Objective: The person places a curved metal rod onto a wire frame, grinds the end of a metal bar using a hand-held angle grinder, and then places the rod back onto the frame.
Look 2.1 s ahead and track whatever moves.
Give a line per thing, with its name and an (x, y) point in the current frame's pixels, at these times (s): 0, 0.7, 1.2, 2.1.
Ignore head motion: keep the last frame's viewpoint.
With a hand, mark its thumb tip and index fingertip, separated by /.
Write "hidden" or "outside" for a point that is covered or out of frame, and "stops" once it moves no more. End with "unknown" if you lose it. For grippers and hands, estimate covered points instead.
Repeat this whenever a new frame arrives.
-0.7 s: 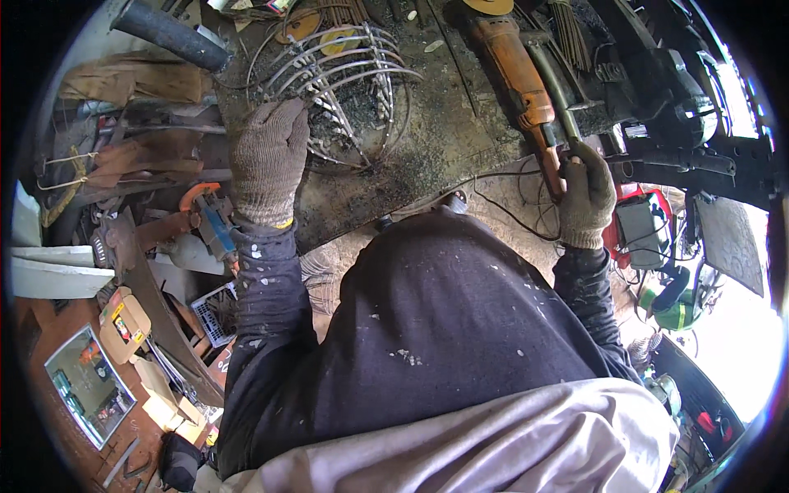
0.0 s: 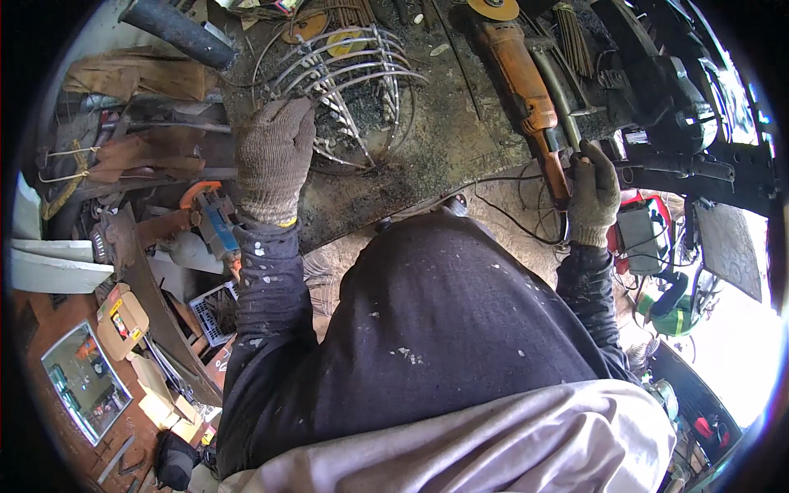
black corded hand-held grinder: (676, 165) (695, 169) (681, 149) (611, 61)
left hand: (308, 116)/(305, 102) (291, 111)/(287, 103) (294, 116)/(293, 104) (315, 111)/(312, 101)
right hand: (584, 160)/(584, 144) (652, 153)/(669, 177) (666, 150)/(671, 160) (633, 102)/(648, 63)

